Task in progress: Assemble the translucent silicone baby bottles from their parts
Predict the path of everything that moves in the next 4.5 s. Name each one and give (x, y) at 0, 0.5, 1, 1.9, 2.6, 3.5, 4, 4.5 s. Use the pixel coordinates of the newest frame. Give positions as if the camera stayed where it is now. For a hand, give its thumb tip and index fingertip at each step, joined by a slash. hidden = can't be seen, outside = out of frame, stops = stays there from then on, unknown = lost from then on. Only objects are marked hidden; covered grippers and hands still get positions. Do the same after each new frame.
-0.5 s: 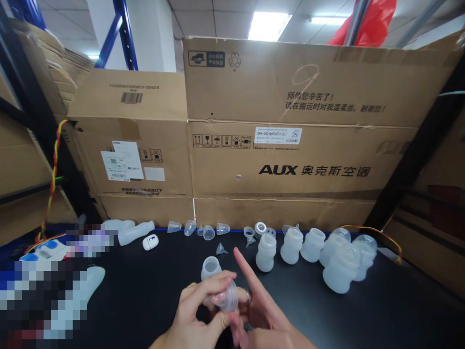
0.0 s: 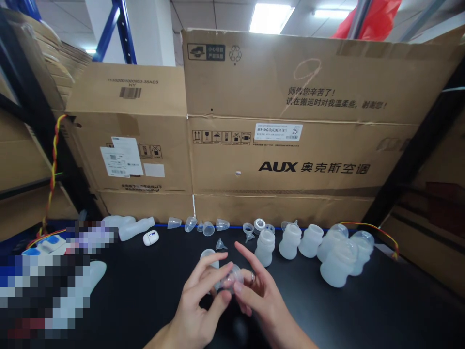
translucent bottle body: (209, 262) (209, 262) (208, 273) (228, 331) (205, 267) (162, 232) stops
translucent screw collar: (232, 279) (231, 300) (229, 288) (228, 319) (237, 267) (173, 317) stops
clear silicone nipple: (222, 284) (226, 297) (233, 284) (232, 302) (245, 260) (181, 309) stops
clear dome cap: (222, 225) (222, 225) (222, 225) (222, 225) (222, 225) (204, 233) (249, 202) (271, 227)
left hand: (229, 293)/(233, 267) (219, 292)/(224, 298) (213, 276)/(211, 260) outside/(248, 322) (213, 265)/(216, 252) (197, 249)/(197, 223) (258, 213)/(250, 198) (277, 244)/(276, 235)
right hand: (234, 281)/(234, 244) (225, 321)/(221, 282) (228, 299)/(227, 268) (239, 329)/(221, 300) (238, 272)/(239, 252) (214, 231)/(211, 234) (289, 189)/(286, 184) (279, 226)/(285, 222)

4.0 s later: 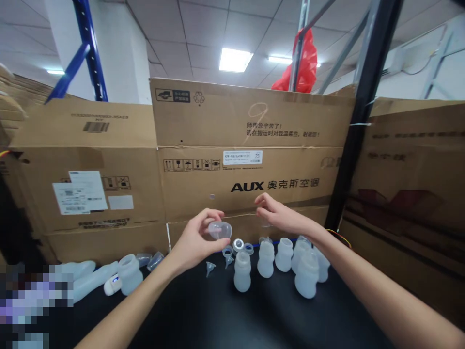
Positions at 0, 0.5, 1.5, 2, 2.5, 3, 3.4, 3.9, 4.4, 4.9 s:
translucent bottle body: (130, 274) (130, 274) (130, 274) (130, 274) (130, 274) (132, 278) (162, 279) (188, 314) (188, 324) (176, 346)
translucent screw collar: outside outside outside outside outside outside outside (154, 331) (156, 342) (150, 347)
clear silicone nipple: outside outside outside outside outside outside (185, 330) (204, 291) (205, 305) (201, 305)
translucent baby bottle with nipple: (243, 271) (245, 271) (299, 282) (297, 288) stops
translucent baby bottle with nipple: (266, 259) (266, 259) (358, 305) stops
clear dome cap: (219, 231) (245, 251) (299, 271) stops
left hand: (229, 240)/(221, 225) (252, 269)/(252, 258) (309, 299)/(300, 265) outside/(216, 318) (203, 303)/(203, 310) (145, 271)/(129, 254) (168, 282)/(162, 262) (199, 331)/(199, 288) outside/(192, 317) (196, 343)/(197, 322)
right hand: (258, 210)/(256, 205) (255, 247)/(261, 242) (346, 282)/(351, 276) (315, 248)/(314, 246) (207, 290)/(199, 276) (196, 320)/(187, 297) (190, 333)/(187, 325) (203, 299)/(204, 273) (200, 306)/(200, 304) (199, 313)/(192, 299)

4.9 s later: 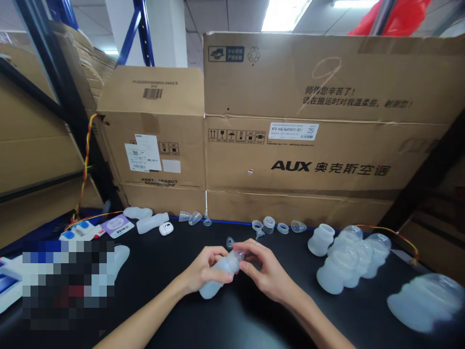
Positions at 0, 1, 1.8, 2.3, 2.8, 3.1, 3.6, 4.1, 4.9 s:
translucent bottle body: (216, 280) (222, 257) (223, 251) (223, 251) (223, 253) (223, 259) (232, 272) (249, 250) (295, 231)
translucent screw collar: (233, 262) (242, 249) (236, 243) (236, 243) (236, 247) (239, 253) (245, 265) (252, 242) (297, 223)
clear silicone nipple: (240, 256) (244, 245) (240, 238) (240, 238) (241, 242) (247, 250) hidden hidden hidden
clear dome cap: (298, 227) (298, 227) (298, 227) (294, 225) (260, 230) (247, 251) (252, 263) (252, 237) (298, 218)
left hand: (236, 282)/(234, 268) (237, 272)/(234, 255) (232, 255)/(230, 237) (231, 256)/(230, 240) (231, 259)/(232, 242) (232, 268)/(235, 249) (235, 275)/(240, 256) (247, 273)/(245, 243) (237, 278)/(247, 265)
right hand: (239, 262)/(232, 250) (248, 244)/(250, 287) (268, 229)/(267, 216) (287, 232)/(290, 220) (262, 240)/(262, 220) (250, 259)/(242, 245) (240, 250)/(250, 273) (247, 244)/(249, 237) (289, 226)/(303, 218)

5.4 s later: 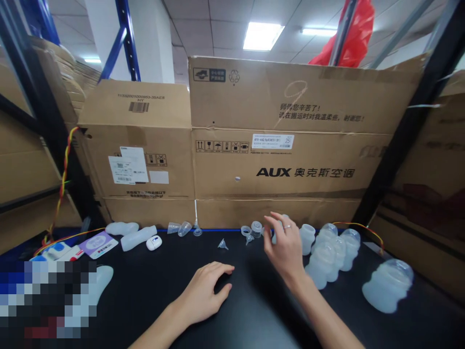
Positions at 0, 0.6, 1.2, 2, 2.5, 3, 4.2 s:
translucent bottle body: (307, 238) (307, 238) (214, 263) (216, 262) (215, 259) (192, 242) (218, 262)
translucent screw collar: (256, 229) (256, 229) (256, 229) (250, 235) (245, 239) (250, 243) (244, 232)
clear dome cap: hidden hidden hidden (234, 243) (230, 260) stops
left hand: (227, 288)/(237, 275) (227, 289)/(236, 277) (223, 279)/(222, 257) (222, 273)/(217, 261) (221, 271)/(217, 258) (197, 251)/(193, 243) (220, 271)/(207, 231)
right hand: (270, 227)/(266, 216) (304, 229)/(294, 203) (217, 249)/(215, 229) (236, 247)/(233, 238) (249, 232)/(247, 237) (253, 244)/(251, 234) (246, 235)/(243, 242)

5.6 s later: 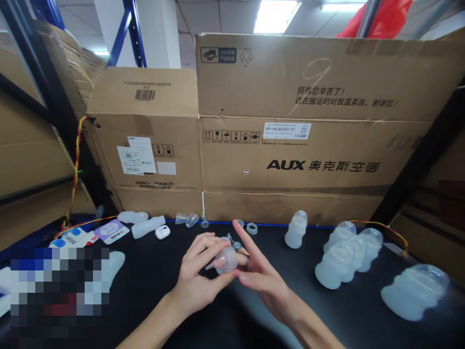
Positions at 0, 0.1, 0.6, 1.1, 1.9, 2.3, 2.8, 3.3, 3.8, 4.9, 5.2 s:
translucent bottle body: hidden hidden (224, 263) (224, 263) (223, 255) (224, 262) (229, 265) (239, 253) (254, 246) (243, 254) (242, 252)
translucent screw collar: (227, 260) (226, 258) (224, 245) (224, 245) (224, 243) (234, 253) (238, 263) (242, 239) (254, 231) (232, 246) (237, 243)
clear silicone nipple: (216, 264) (214, 261) (223, 239) (224, 237) (224, 235) (238, 251) (241, 241) (244, 232) (254, 223) (224, 240) hidden
clear dome cap: (237, 252) (237, 252) (237, 252) (237, 252) hidden hidden hidden hidden (233, 259) (226, 242) (235, 239)
left hand: (237, 272)/(233, 246) (237, 270)/(231, 243) (227, 252)/(222, 238) (226, 250)/(223, 237) (233, 262)/(219, 226) (228, 268)/(229, 233) (220, 260)/(239, 251) (236, 280)/(230, 241) (233, 272)/(241, 251) (222, 259)/(223, 235) (230, 271)/(225, 232)
right hand: (240, 280)/(234, 225) (237, 287)/(231, 227) (233, 252)/(228, 235) (232, 252)/(226, 236) (231, 255)/(233, 256) (228, 259)/(232, 233) (234, 244)/(238, 268) (236, 251)/(238, 238) (249, 239)/(252, 233) (233, 260)/(240, 227) (235, 258)/(240, 225)

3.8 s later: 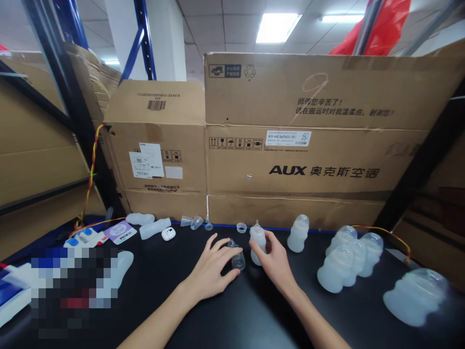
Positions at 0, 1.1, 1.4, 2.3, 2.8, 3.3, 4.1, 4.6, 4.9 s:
translucent bottle body: (257, 247) (247, 255) (246, 253) (292, 240) stops
translucent screw collar: (257, 233) (236, 247) (241, 244) (295, 231) stops
clear silicone nipple: (257, 225) (229, 241) hidden hidden hidden hidden hidden hidden hidden
clear dome cap: (238, 260) (230, 243) (239, 240) (296, 227) stops
clear silicone nipple: (231, 244) (231, 244) (231, 244) (231, 244) (230, 252) (231, 251) (241, 256) (245, 249) (250, 250)
translucent screw collar: (255, 231) (255, 231) (255, 231) (255, 231) (255, 231) (246, 245) (240, 258) (244, 249) (244, 251)
left hand: (237, 273)/(245, 252) (227, 259)/(228, 236) (235, 270)/(230, 233) (229, 264)/(235, 252) (230, 267)/(234, 260) (233, 256)/(227, 246) (246, 292)/(248, 254) (230, 266)/(238, 249) (153, 241)/(142, 227)
right hand: (252, 240)/(255, 235) (237, 260)/(244, 228) (240, 258)/(244, 227) (288, 233)/(300, 214) (248, 247)/(248, 233) (248, 244)/(244, 236) (242, 262)/(236, 250) (244, 251)/(242, 242) (241, 254)/(243, 242)

